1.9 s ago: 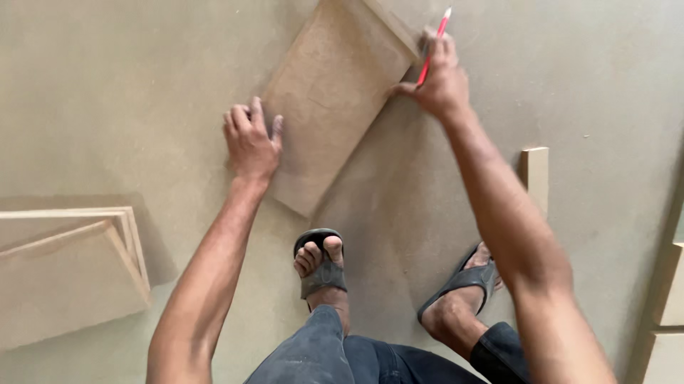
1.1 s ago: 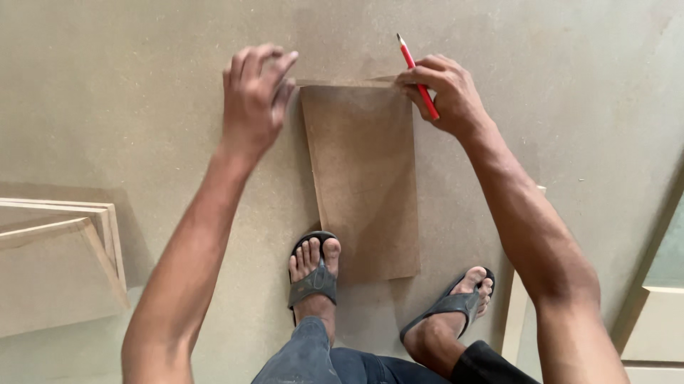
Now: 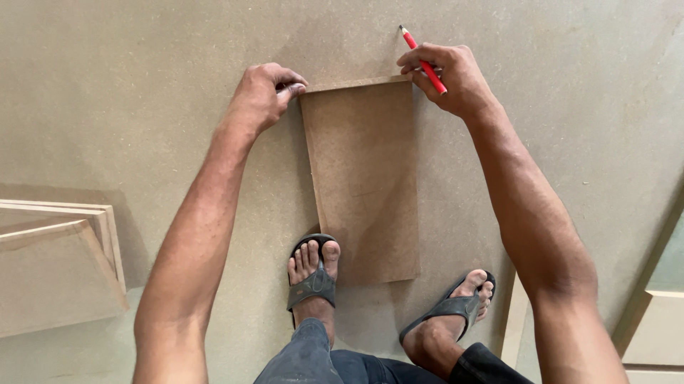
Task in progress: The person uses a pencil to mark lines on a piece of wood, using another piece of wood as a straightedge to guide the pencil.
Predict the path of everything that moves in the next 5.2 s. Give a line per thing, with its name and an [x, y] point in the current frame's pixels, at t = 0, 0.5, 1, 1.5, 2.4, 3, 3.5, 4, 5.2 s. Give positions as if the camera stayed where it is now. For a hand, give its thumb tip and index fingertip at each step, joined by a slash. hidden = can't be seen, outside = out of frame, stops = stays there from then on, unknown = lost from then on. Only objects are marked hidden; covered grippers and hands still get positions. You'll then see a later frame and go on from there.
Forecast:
red pencil: [423, 61] [420, 62] [418, 60] [419, 60] [340, 117] [400, 73] [432, 55] [430, 55] [423, 54]
left hand: [301, 91]/[302, 88] [302, 91]/[303, 88] [295, 88]/[311, 81] [298, 84]/[308, 81] [303, 88]/[310, 82] [299, 80]/[309, 79] [297, 81]/[307, 76] [297, 84]/[307, 78] [336, 77]/[335, 75]
right hand: [411, 72]/[402, 60] [410, 72]/[400, 63] [412, 75]/[399, 64] [412, 73]/[399, 61] [331, 115]/[319, 105] [389, 60]/[379, 65] [415, 63]/[408, 51] stops

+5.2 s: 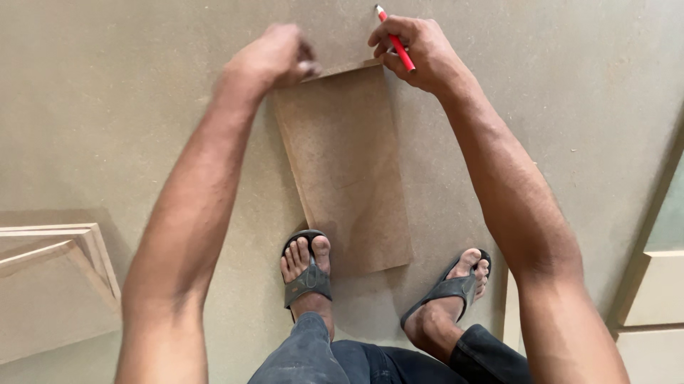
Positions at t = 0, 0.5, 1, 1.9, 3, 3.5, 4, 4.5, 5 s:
rectangular brown MDF board: [344, 174] [344, 174] [344, 174] [344, 174] [324, 157] [275, 115] [335, 90] stops
red pencil: [397, 41] [391, 38] [410, 65] [388, 101] [537, 125] [534, 215] [481, 181] [424, 145] [423, 175]
thin narrow wooden stick: [326, 73] [302, 84] [303, 78] [301, 77] [522, 69] [630, 66] stops
wide pale wooden strip: [512, 290] [512, 290] [512, 290] [512, 290] [512, 290] [512, 290] [423, 145] [342, 48] [357, 34]
left hand: [313, 71]/[313, 69] [363, 62]/[367, 56] [354, 62]/[356, 58] [359, 69]/[359, 65] [362, 271]/[396, 215] [356, 218]/[370, 156] [418, 145]/[420, 137] [327, 62]/[339, 68] [340, 67]/[300, 23]
right hand: [391, 54]/[377, 41] [377, 60]/[374, 25] [399, 53]/[390, 33] [382, 99]/[370, 88] [526, 110]/[533, 109] [506, 214]/[536, 200] unknown

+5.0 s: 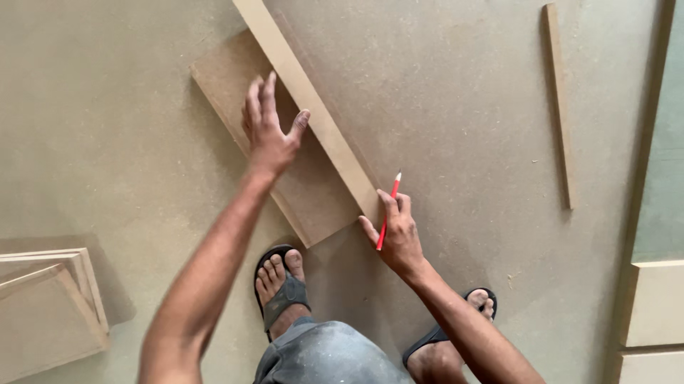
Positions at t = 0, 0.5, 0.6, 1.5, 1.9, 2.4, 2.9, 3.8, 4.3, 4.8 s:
red pencil: [389, 211] [506, 190] [468, 202] [410, 219] [410, 214] stops
wide pale wooden strip: [307, 101] [329, 138] [338, 125] [333, 119] [330, 109] [333, 112] [341, 118] stops
left hand: [308, 115]/[270, 77] [343, 99]/[322, 35] [346, 113]/[309, 60] [340, 126]/[303, 73] stops
right hand: [363, 218]/[383, 187] [488, 178]/[464, 158] [475, 201]/[448, 186] [393, 222]/[391, 207] [395, 218]/[391, 203] [395, 217]/[391, 202] [398, 217]/[394, 201] stops

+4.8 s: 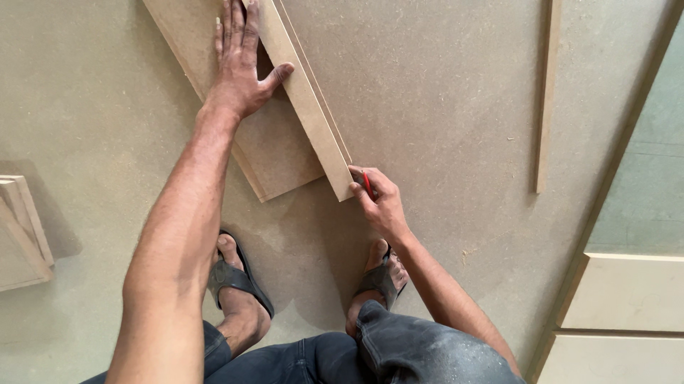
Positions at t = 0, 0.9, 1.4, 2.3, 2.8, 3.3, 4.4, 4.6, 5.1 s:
red pencil: [367, 185] [375, 173] [361, 159] [327, 97] outside outside [281, 14] outside [377, 97]
wide pale wooden strip: [293, 71] [292, 75] [287, 78] [288, 77] [282, 66] [280, 65] [295, 86] [289, 82] [317, 37]
left hand: [291, 74]/[254, 4] [300, 109]/[252, 4] [297, 112]/[247, 5] [300, 112]/[250, 9] [301, 115]/[256, 18] [298, 111]/[255, 16] [298, 117]/[262, 24] [305, 126]/[259, 30] [258, 80]/[209, 74]
right hand: [353, 185]/[350, 168] [369, 173]/[361, 164] [364, 158]/[356, 147] [333, 107]/[318, 87] outside outside [294, 24]/[277, 7] outside [354, 138]/[368, 111]

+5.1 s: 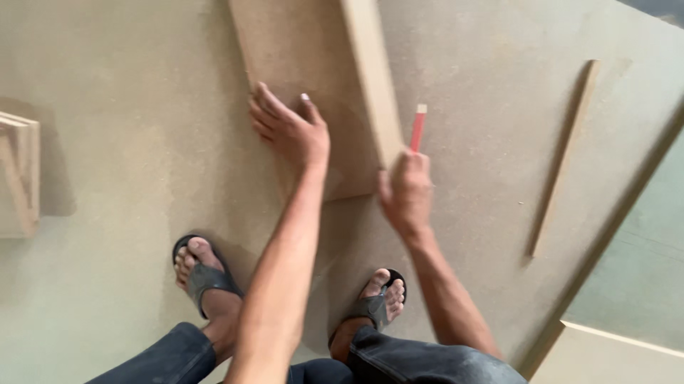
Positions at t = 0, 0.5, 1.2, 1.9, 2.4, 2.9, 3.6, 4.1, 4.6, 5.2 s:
rectangular brown MDF board: [312, 91] [299, 129] [266, 133] [261, 127] stops
red pencil: [416, 139] [481, 157] [449, 154] [395, 138] [392, 134] [392, 134] [392, 132] [391, 131] [412, 133] [387, 99]
wide pale wooden strip: [373, 69] [447, 87] [418, 70] [349, 97] [346, 88] [348, 90] [347, 88] [346, 88] [344, 107] [337, 105]
left hand: [304, 94]/[260, 79] [298, 135]/[282, 95] [278, 124]/[262, 83] [355, 121]/[335, 66] [356, 122]/[335, 68] [355, 122]/[336, 68] [355, 123]/[335, 68] [354, 123]/[334, 68] [354, 138]/[328, 67] [345, 137]/[320, 84]
right hand: [384, 171]/[404, 149] [446, 190]/[466, 173] [406, 186]/[428, 165] [385, 176]/[386, 152] [387, 179]/[384, 146] [386, 180]/[384, 147] [387, 180]/[384, 146] [385, 179]/[383, 145] [416, 132]/[416, 117] [387, 95]/[384, 89]

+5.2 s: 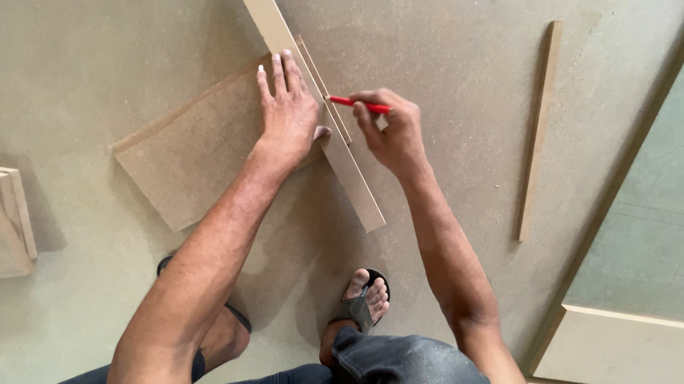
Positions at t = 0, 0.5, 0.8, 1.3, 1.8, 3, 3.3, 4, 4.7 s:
rectangular brown MDF board: [233, 134] [233, 134] [233, 134] [233, 134] [236, 132] [247, 107] stops
red pencil: [358, 103] [381, 144] [337, 77] [377, 159] [398, 131] [347, 135] [373, 186] [374, 172] [375, 170]
wide pale wooden strip: [313, 105] [316, 107] [316, 108] [314, 104] [321, 70] [262, 71] [277, 95] [287, 95] [284, 89]
left hand: [324, 137]/[294, 84] [326, 137]/[295, 98] [322, 136]/[296, 96] [324, 134]/[293, 93] [276, 102]/[236, 73] [274, 91]/[239, 48] [275, 89]/[245, 39] [276, 88]/[244, 35] [275, 87]/[241, 34]
right hand: [358, 99]/[353, 93] [373, 144]/[367, 136] [337, 81]/[330, 68] [374, 160]/[364, 152] [371, 173]/[386, 148] [322, 180]/[340, 151] [355, 205]/[360, 189] [361, 196]/[360, 180] [361, 194]/[362, 178]

